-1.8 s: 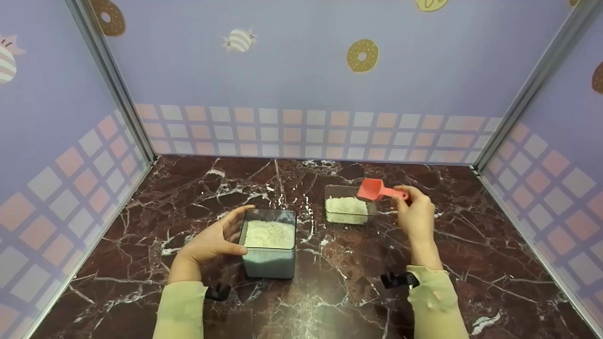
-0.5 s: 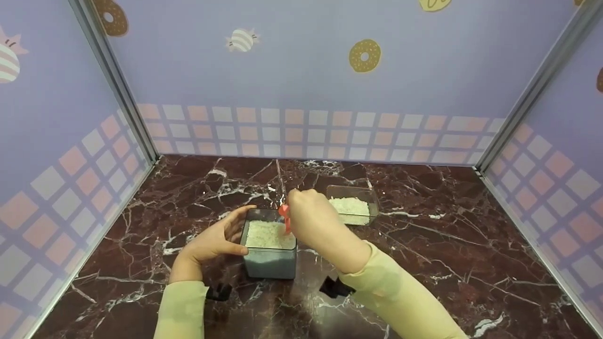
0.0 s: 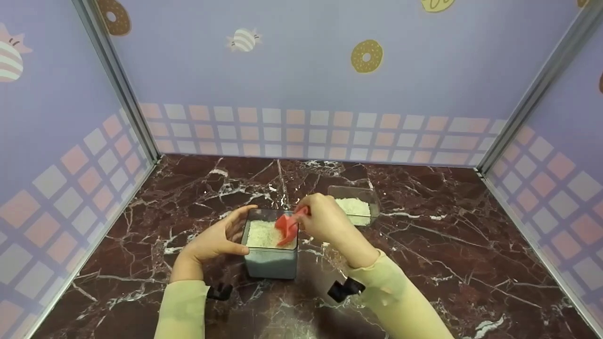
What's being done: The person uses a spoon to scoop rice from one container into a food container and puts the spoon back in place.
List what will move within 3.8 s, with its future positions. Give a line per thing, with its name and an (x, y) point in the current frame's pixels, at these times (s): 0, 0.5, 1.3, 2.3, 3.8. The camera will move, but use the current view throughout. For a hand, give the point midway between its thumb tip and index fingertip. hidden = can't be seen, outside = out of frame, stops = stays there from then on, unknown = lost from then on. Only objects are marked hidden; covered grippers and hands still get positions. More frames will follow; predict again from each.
red plastic scoop: (289, 226) (286, 229) (281, 231) (289, 225) (369, 196)
right hand: (296, 214) (297, 218) (297, 221) (309, 218) (383, 192)

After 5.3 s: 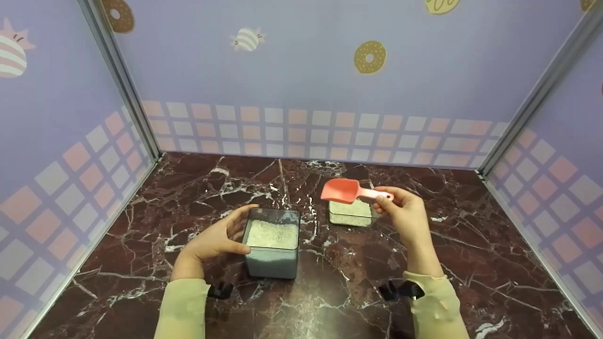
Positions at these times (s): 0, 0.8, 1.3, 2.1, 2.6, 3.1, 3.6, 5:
red plastic scoop: (352, 192) (293, 218) (289, 228) (288, 232) (284, 232) (284, 231) (287, 229) (362, 193)
right hand: (372, 189) (301, 204) (294, 213) (297, 221) (295, 223) (302, 222) (306, 221) (382, 194)

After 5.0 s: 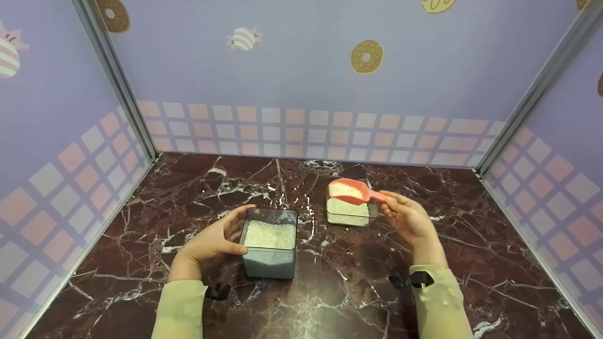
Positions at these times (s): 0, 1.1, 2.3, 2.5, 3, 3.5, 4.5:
red plastic scoop: (359, 193) (390, 202) (354, 190) (328, 202) (288, 227) (279, 234) (274, 230)
right hand: (380, 193) (403, 196) (373, 190) (350, 198) (305, 219) (289, 225) (292, 221)

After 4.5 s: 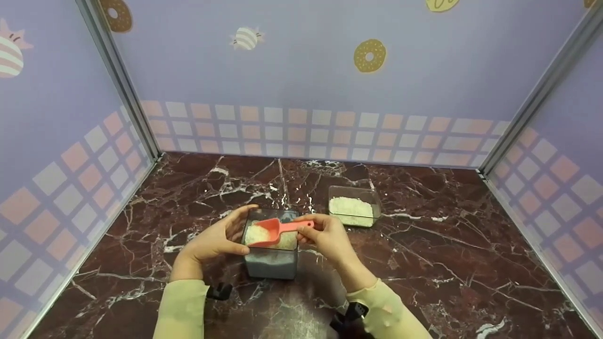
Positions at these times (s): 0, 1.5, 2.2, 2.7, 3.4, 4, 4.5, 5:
red plastic scoop: (276, 230) (302, 209) (361, 186) (367, 199) (368, 195) (342, 190) (294, 213) (287, 226)
right hand: (294, 221) (322, 203) (381, 186) (382, 193) (380, 189) (362, 186) (308, 203) (293, 213)

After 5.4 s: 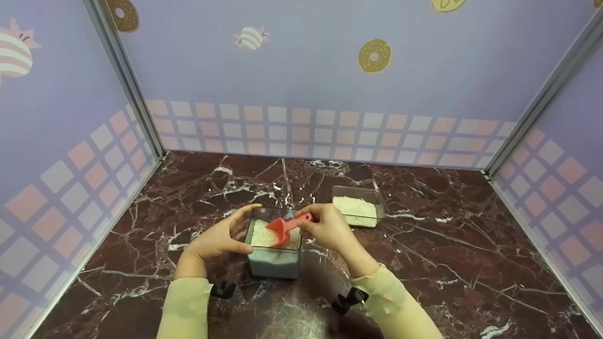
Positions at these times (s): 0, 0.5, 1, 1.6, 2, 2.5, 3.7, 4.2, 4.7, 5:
red plastic scoop: (285, 229) (279, 230) (281, 229) (285, 226) (288, 225) (292, 222) (367, 194) (383, 199) (387, 197) (379, 192)
right hand: (293, 218) (288, 221) (297, 219) (305, 218) (307, 217) (310, 215) (386, 193) (399, 192) (397, 191) (393, 187)

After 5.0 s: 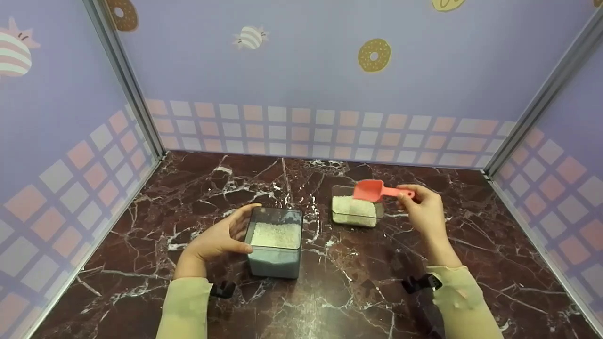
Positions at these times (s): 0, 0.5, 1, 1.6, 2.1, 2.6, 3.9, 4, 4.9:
red plastic scoop: (379, 191) (322, 200) (291, 212) (286, 228) (285, 231) (279, 231) (288, 225) (289, 225) (303, 219)
right hand: (393, 187) (344, 192) (300, 204) (293, 216) (291, 221) (286, 221) (308, 217) (309, 218) (324, 211)

